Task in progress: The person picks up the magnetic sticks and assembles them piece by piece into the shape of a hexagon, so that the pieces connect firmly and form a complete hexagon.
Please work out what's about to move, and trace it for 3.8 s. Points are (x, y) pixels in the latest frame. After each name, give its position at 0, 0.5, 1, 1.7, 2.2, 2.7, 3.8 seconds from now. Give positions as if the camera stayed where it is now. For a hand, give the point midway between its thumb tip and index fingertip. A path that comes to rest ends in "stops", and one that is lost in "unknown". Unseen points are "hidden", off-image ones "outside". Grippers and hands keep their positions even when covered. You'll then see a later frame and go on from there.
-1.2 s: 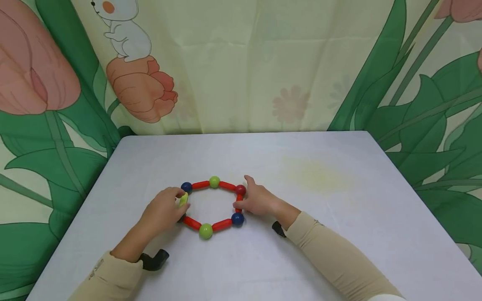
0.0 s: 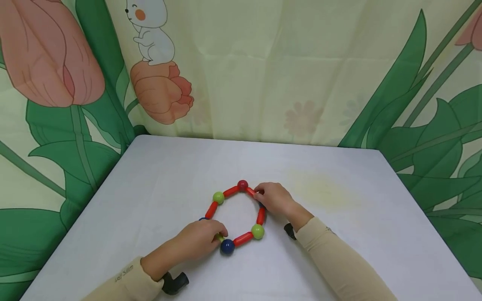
hexagon of magnetic sticks and balls: (235, 217) (242, 214) (244, 211) (246, 209) (246, 208) (246, 207) hidden
left hand: (225, 242) (242, 244) (243, 221) (228, 203) stops
right hand: (257, 196) (259, 192) (268, 200) stops

